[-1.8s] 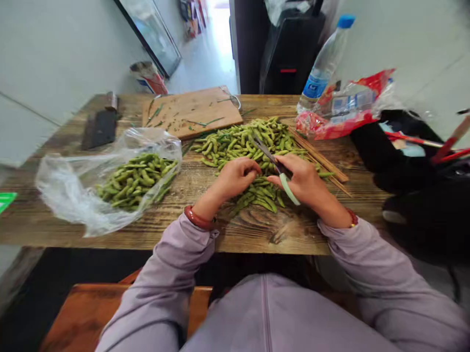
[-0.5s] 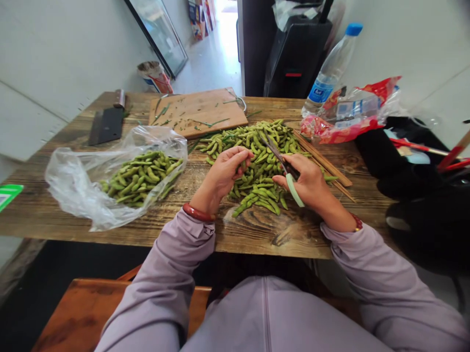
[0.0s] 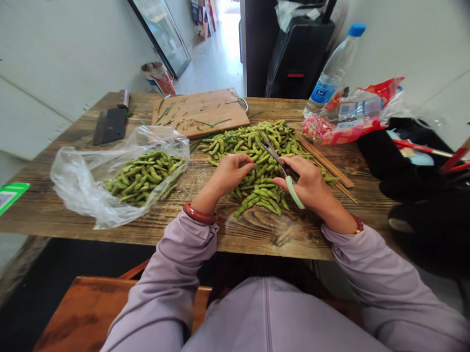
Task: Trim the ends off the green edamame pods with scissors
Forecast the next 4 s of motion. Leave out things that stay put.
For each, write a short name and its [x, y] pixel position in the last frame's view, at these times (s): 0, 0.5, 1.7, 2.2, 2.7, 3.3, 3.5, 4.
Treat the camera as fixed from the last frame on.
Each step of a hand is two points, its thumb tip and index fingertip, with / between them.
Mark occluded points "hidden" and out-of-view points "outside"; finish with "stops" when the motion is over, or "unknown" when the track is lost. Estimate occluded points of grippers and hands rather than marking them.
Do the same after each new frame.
scissors with pale green handle: [284, 172] [283, 174] [282, 174] [282, 174] [281, 175] [277, 179] stops
left hand: [253, 166]/[254, 169] [249, 166]/[249, 162] [221, 153]/[222, 153] [239, 172]/[243, 171] [260, 170]/[257, 164] [268, 171]/[268, 168] stops
right hand: [273, 180]/[274, 161] [272, 182]/[273, 163] [272, 182]/[273, 164] [271, 183]/[272, 165] [270, 184]/[271, 165] [268, 189]/[267, 168] [266, 190]/[266, 169] [269, 189]/[265, 171]

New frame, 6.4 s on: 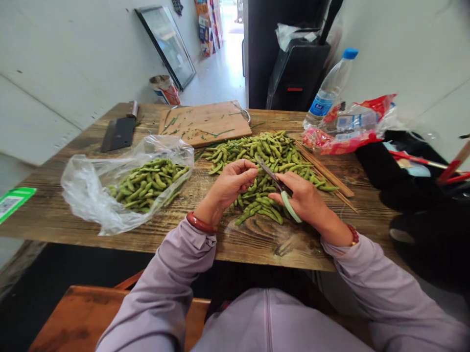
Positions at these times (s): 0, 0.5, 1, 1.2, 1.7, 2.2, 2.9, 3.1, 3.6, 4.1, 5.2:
green edamame pod: [256, 171] [233, 172] hidden hidden hidden hidden hidden hidden hidden hidden hidden
green edamame pod: hidden hidden hidden [258, 176] [251, 169] [255, 168] [255, 172] [255, 172] [260, 177] [266, 184] [261, 176]
left hand: [263, 172]/[256, 173] [237, 157]/[234, 161] [257, 176]/[259, 175] [260, 179]/[261, 176] [258, 172]/[251, 173] [262, 170]/[258, 169] [264, 176]/[264, 179] [265, 175]/[263, 178] [266, 180]/[265, 180] [271, 189]/[271, 189] [270, 178]/[266, 178]

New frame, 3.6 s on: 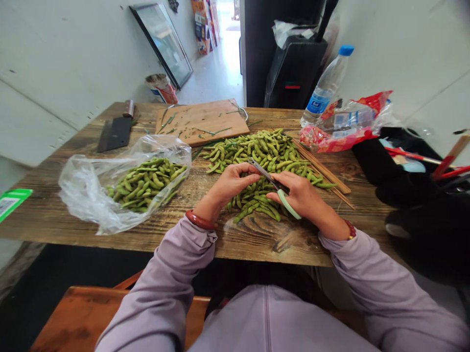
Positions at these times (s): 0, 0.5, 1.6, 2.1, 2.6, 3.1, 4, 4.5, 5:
green edamame pod: [257, 175] [263, 182] [258, 174] [257, 175] [254, 169] hidden hidden hidden hidden
green edamame pod: hidden hidden hidden hidden hidden hidden [247, 170] [253, 171] [256, 174]
left hand: [264, 178]/[263, 178] [268, 187]/[269, 187] [267, 176]/[263, 176] [268, 180]/[269, 178] [261, 176]/[259, 176] [247, 165]/[249, 167] [254, 171]/[250, 172] [262, 174]/[258, 174] [264, 177]/[262, 178]

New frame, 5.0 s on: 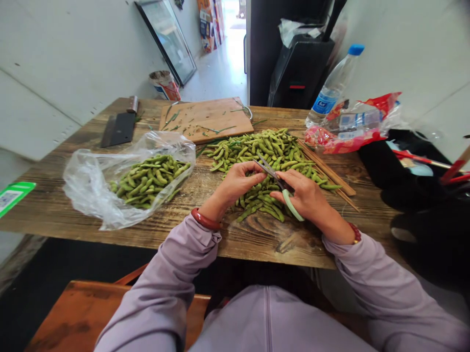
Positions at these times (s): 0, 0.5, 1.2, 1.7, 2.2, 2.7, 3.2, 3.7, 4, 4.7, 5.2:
scissors with pale green handle: [281, 185] [281, 184] [285, 179] [285, 176] [286, 175] [291, 172] [293, 174] [289, 176] [283, 180] [280, 184] [280, 185]
green edamame pod: [261, 173] [260, 168] [253, 164] hidden hidden hidden hidden hidden hidden hidden hidden
green edamame pod: hidden hidden hidden hidden hidden hidden [259, 163] [257, 160] [262, 166] [266, 176] [264, 174]
left hand: [269, 176]/[267, 178] [267, 174]/[258, 175] [259, 169]/[253, 168] [191, 148]/[195, 141] unknown
right hand: [272, 194]/[272, 177] [273, 193]/[272, 178] [274, 188]/[275, 171] [277, 186]/[278, 169] [279, 183]/[281, 168] [282, 178]/[283, 162] [281, 180]/[283, 162] [278, 185]/[279, 166] [275, 189]/[275, 170] [271, 195]/[271, 172] [271, 195]/[270, 175]

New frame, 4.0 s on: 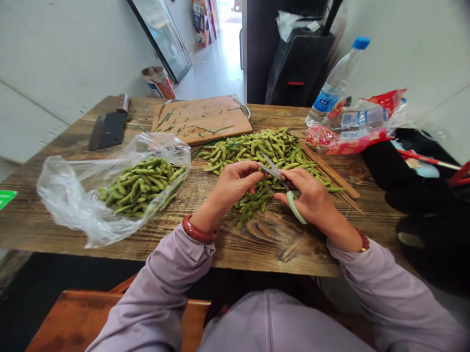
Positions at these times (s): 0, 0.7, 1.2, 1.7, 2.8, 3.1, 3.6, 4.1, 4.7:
green edamame pod: [262, 171] [267, 181] [265, 179] [258, 168] [263, 176] [246, 162] hidden hidden hidden
left hand: [267, 175]/[267, 174] [278, 182]/[276, 181] [279, 183]/[276, 183] [265, 171]/[260, 170] [266, 171]/[257, 172] [245, 153]/[240, 160] [253, 177]/[252, 177] [247, 185]/[250, 185] [256, 179]/[253, 175]

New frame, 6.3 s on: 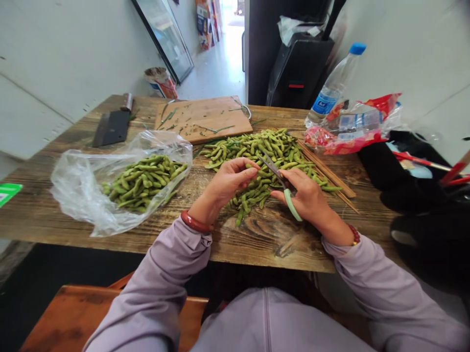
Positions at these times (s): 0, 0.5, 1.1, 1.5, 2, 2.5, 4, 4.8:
green edamame pod: [258, 170] [257, 171] [253, 167] [239, 171] hidden hidden hidden hidden
green edamame pod: hidden hidden hidden hidden [253, 179] [256, 168] [256, 167] [260, 175]
left hand: [263, 172]/[258, 172] [264, 173]/[258, 173] [263, 169]/[255, 173] [248, 159]/[245, 166] [249, 182]/[256, 179] [259, 176]/[256, 173] [260, 172]/[255, 171] [267, 176]/[260, 176]

